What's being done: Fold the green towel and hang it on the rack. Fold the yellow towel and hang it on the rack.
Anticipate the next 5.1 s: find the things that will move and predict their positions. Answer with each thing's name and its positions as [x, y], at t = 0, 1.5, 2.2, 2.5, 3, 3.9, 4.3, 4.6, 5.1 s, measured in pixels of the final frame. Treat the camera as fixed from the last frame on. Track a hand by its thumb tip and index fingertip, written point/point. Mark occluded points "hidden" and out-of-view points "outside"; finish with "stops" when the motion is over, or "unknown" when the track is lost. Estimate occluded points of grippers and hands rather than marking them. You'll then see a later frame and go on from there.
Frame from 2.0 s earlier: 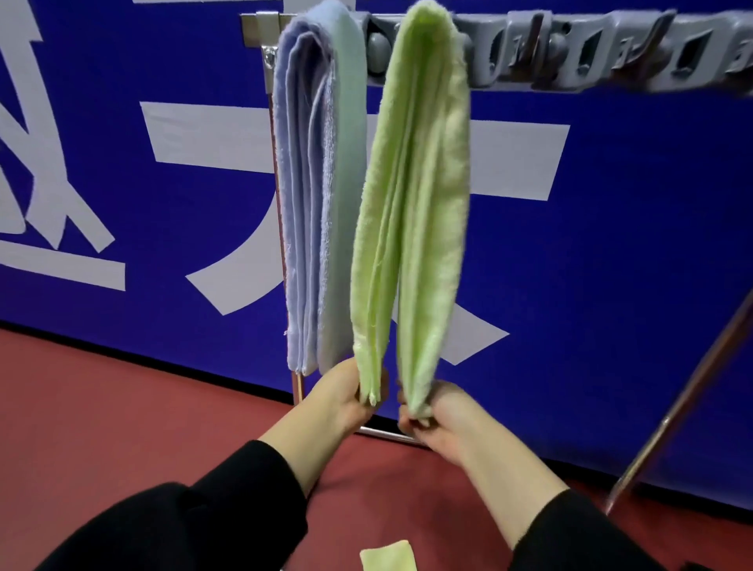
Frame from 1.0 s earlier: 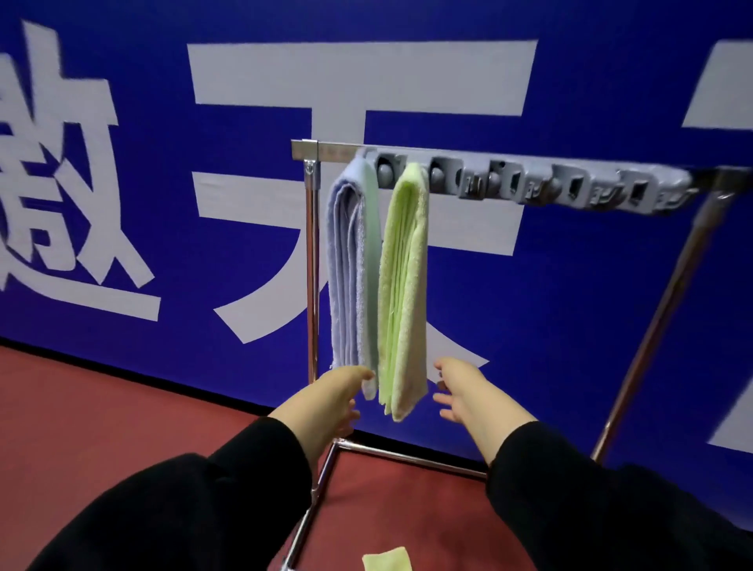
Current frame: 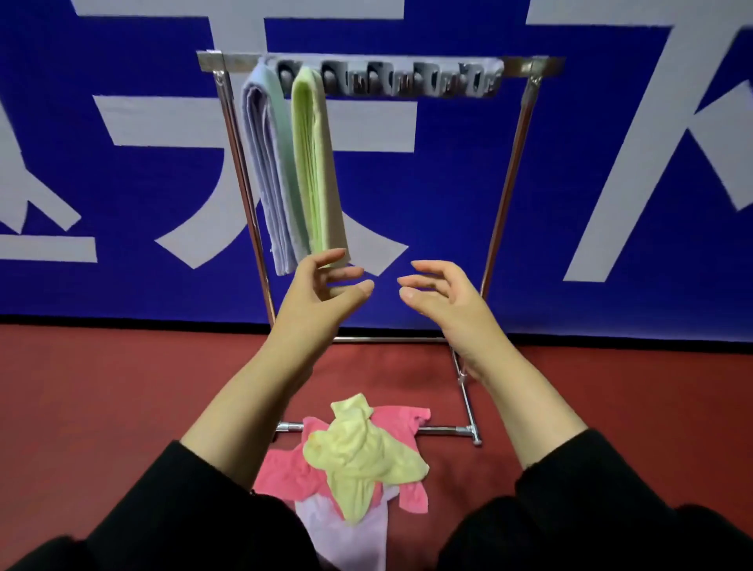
left hand: [371, 284]/[348, 250] [354, 457]/[345, 440] [308, 450]/[304, 452] [326, 450]/[323, 441] [356, 437]/[356, 435] [369, 428]/[373, 433] [340, 416]/[347, 428] [318, 416]/[323, 427] [296, 428]/[296, 440]
right hand: [401, 292]/[411, 267] [385, 441]/[385, 437] [389, 455]/[394, 451] [394, 447]/[397, 443] [371, 425]/[363, 421] [387, 432]/[386, 431] [411, 436]/[411, 439] [418, 445]/[418, 446] [416, 440]/[416, 441]

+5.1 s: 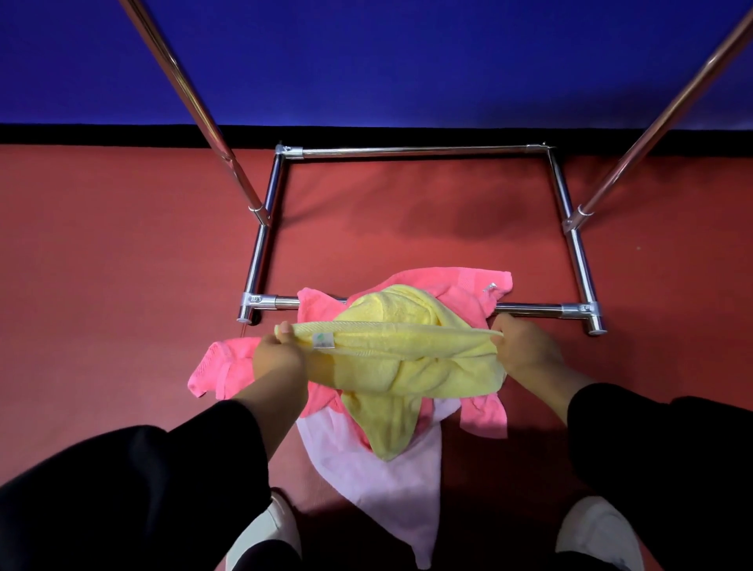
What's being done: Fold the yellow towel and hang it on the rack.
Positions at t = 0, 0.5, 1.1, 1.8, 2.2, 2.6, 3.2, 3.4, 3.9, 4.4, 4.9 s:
yellow towel: [398, 359] [391, 342] hidden hidden hidden hidden [470, 521] [480, 553] outside outside outside
left hand: [278, 321]/[283, 336] [232, 236]/[239, 249] unknown
right hand: [499, 337]/[500, 338] [563, 228]/[569, 237] unknown

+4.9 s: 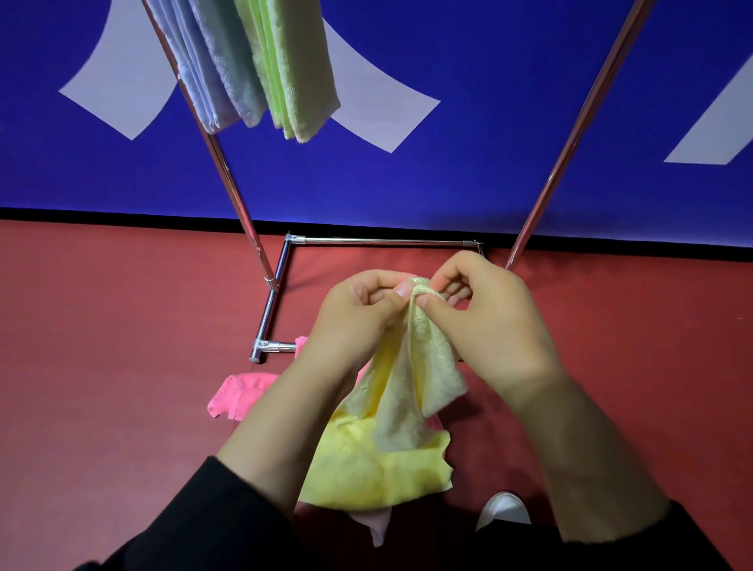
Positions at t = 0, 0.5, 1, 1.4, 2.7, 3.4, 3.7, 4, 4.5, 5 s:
yellow towel: [394, 403] [385, 402] [370, 392] [362, 430] hidden [352, 440] [358, 414] [360, 406] [361, 403] [366, 414]
left hand: [407, 289]/[417, 286] [407, 287]/[407, 286] [350, 260]/[349, 274] [310, 247]/[315, 258] unknown
right hand: [421, 294]/[433, 294] [404, 304]/[420, 300] [437, 344]/[449, 349] [472, 320]/[470, 290] unknown

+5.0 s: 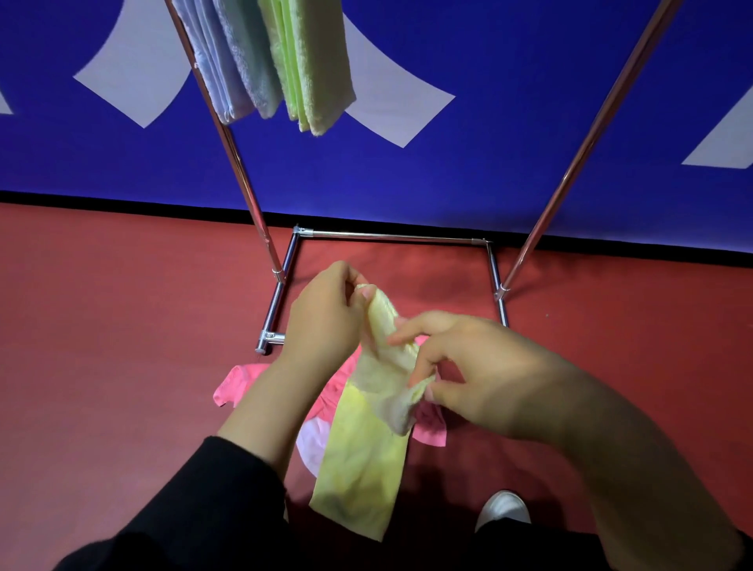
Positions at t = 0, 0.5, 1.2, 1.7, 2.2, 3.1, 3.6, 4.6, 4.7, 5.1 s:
yellow towel: [374, 410] [390, 433] [388, 406] [389, 405] [389, 394] [407, 389] [489, 420] [443, 396] [442, 385] [456, 373]
left hand: [367, 286]/[364, 290] [410, 314]/[410, 317] [421, 293]/[420, 295] [435, 293]/[433, 290] [422, 279]/[427, 272] [455, 323]/[467, 275] [489, 459]/[510, 443] [462, 357]/[474, 295] [460, 358]/[482, 312] [463, 358]/[484, 364]
right hand: [419, 389]/[409, 396] [428, 405]/[413, 399] [425, 300]/[426, 306] [435, 293]/[430, 294] [428, 305]/[473, 214] [449, 271]/[460, 265] [533, 205]/[546, 206] [463, 279]/[460, 264] [465, 262]/[464, 250] [502, 227]/[503, 226]

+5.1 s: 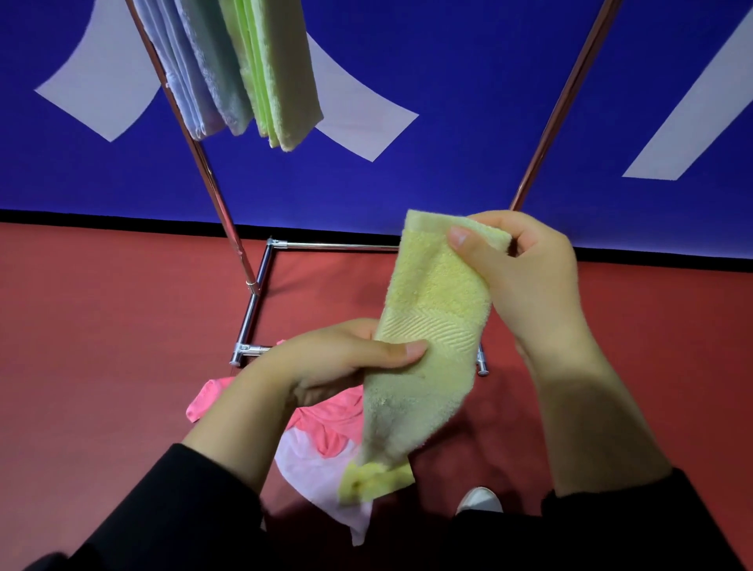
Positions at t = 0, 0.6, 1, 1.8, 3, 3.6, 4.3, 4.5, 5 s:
yellow towel: [418, 365] [382, 359] [371, 332] [351, 344] [436, 357] [385, 319] [418, 367] [427, 372] [401, 376]
left hand: [423, 351]/[443, 356] [389, 272]/[418, 299] [368, 238]/[398, 251] [317, 229]/[337, 246] [427, 310]/[463, 331] [330, 224]/[399, 250] [357, 317]/[358, 310] [387, 292]/[408, 290] [427, 303]/[395, 333]
right hand: [453, 233]/[455, 232] [466, 244]/[416, 294] [378, 324]/[368, 304] [379, 397]/[349, 374] [438, 251]/[410, 287] [452, 248]/[369, 300] [410, 314]/[396, 323] [411, 324]/[400, 331] [402, 346]/[409, 352]

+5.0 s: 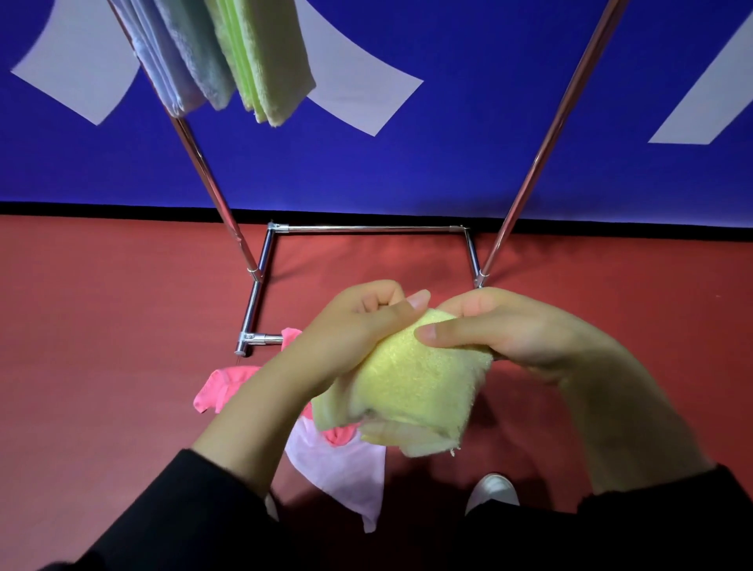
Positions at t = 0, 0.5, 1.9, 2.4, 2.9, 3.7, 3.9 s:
yellow towel: [409, 379] [432, 387] hidden outside outside outside outside
left hand: [437, 297]/[401, 330] [438, 315]/[426, 363] unknown

